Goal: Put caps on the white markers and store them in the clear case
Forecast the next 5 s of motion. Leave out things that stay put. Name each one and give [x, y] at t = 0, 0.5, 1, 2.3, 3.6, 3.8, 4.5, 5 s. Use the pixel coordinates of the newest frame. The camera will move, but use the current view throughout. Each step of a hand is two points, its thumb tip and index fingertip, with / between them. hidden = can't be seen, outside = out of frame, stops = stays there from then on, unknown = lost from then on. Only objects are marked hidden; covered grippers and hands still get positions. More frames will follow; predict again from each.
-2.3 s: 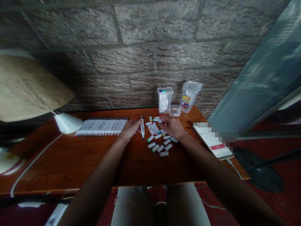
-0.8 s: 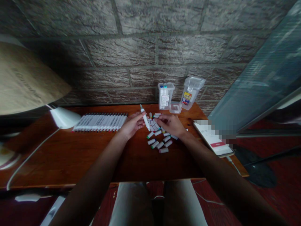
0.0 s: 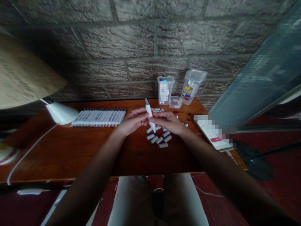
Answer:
white marker: [150, 115] [148, 118] [149, 116] [163, 111] [160, 114] [159, 114] [167, 108] [159, 115]
left hand: [151, 116]/[152, 112] [152, 117]/[152, 114] [149, 117]/[150, 114] [149, 135]/[148, 131] [154, 131]/[155, 128] [154, 131]/[155, 129] [153, 132]/[155, 127] [153, 132]/[154, 129]
right hand: [149, 122]/[149, 124] [149, 123]/[149, 127] [149, 122]/[149, 126] [159, 110]/[158, 113] [152, 115]/[155, 119] [150, 117]/[154, 119] [159, 108]/[163, 116] [151, 118]/[154, 121]

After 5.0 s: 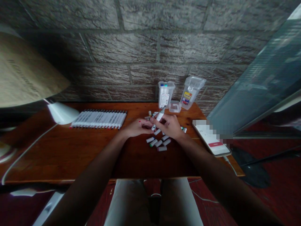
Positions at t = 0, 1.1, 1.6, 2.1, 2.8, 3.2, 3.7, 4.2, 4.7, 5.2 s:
white marker: [159, 117] [168, 110] [166, 112] [165, 111] [166, 111] [171, 108] [169, 109] [168, 111] [171, 107] [167, 111]
left hand: [153, 133]/[154, 131] [156, 128]/[155, 121] [155, 127]/[155, 124] [153, 124]/[156, 119] [153, 122]/[157, 117] [152, 122]/[156, 117] [153, 123]/[157, 119] [153, 122]/[157, 120] [153, 122]/[157, 117] [154, 123]/[158, 120]
right hand: [152, 119]/[155, 123] [160, 110]/[163, 117] [157, 112]/[158, 115] [157, 112]/[157, 115] [157, 111]/[157, 116] [164, 105]/[164, 115] [162, 107]/[162, 114] [161, 107]/[161, 116] [165, 104]/[165, 110] [160, 108]/[160, 114]

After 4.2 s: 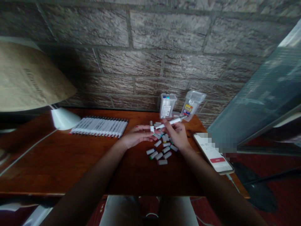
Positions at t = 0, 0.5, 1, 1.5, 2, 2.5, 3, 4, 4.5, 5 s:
white marker cap with green end: [152, 129] [153, 128] [153, 130] [153, 130] [155, 132] [154, 135] [154, 133] [154, 132] [155, 132] [156, 130]
left hand: [155, 134]/[158, 131] [155, 134]/[159, 129] [156, 135]/[159, 131] [155, 135]/[159, 130] [156, 137]/[160, 133] [156, 139]/[161, 133] [154, 138]/[159, 131] [159, 139]/[156, 133] stops
right hand: [164, 120]/[163, 127] [168, 116]/[167, 122] [163, 120]/[162, 126] [169, 115]/[168, 123] [169, 115]/[166, 116] [160, 123]/[158, 120] [161, 124]/[158, 122] [168, 116]/[169, 128] [169, 115]/[170, 127] [169, 117]/[165, 120]

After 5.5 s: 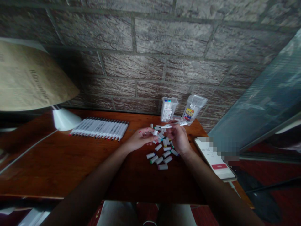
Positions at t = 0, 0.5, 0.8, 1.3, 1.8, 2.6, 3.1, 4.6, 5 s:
white marker: [174, 125] [174, 125] [175, 126] [176, 127] [175, 126] [171, 130] [173, 128] [167, 125] [170, 125]
left hand: [159, 138]/[157, 136] [160, 139]/[158, 137] [159, 139]/[157, 137] [158, 135]/[156, 136] [159, 138]/[158, 136] [159, 138]/[158, 141] [160, 140]/[160, 142] [160, 142]/[157, 140] [159, 139]/[156, 137]
right hand: [171, 125]/[170, 124] [169, 125]/[169, 124] [170, 123]/[170, 124] [172, 124]/[171, 124] [171, 123]/[170, 125] [159, 129]/[161, 125] [162, 126]/[163, 124] [159, 128]/[160, 133] [161, 125]/[160, 130]

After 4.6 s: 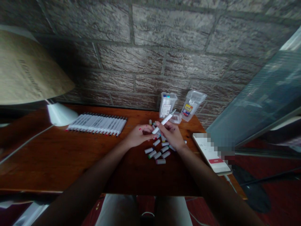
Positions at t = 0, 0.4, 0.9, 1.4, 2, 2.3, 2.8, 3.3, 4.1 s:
white marker: [165, 121] [168, 120] [161, 126] [162, 120] [166, 121] [166, 121] [166, 122] [166, 122] [164, 127]
white marker cap with green end: [155, 131] [155, 129] [154, 135] [155, 131] [156, 127] [153, 124] [155, 126] [156, 126] [158, 134]
left hand: [158, 137]/[155, 135] [157, 135]/[154, 132] [157, 139]/[150, 140] [158, 139]/[152, 139] [156, 131]/[153, 131] [152, 123]/[151, 127] [152, 125]/[151, 131] [153, 128]/[152, 132] [156, 138]/[149, 141]
right hand: [157, 123]/[158, 128] [159, 120]/[158, 125] [155, 127]/[156, 132] [158, 122]/[157, 127] [164, 117]/[165, 125] [164, 116]/[165, 124] [166, 116]/[163, 119] [165, 116]/[165, 122] [162, 119]/[163, 128]

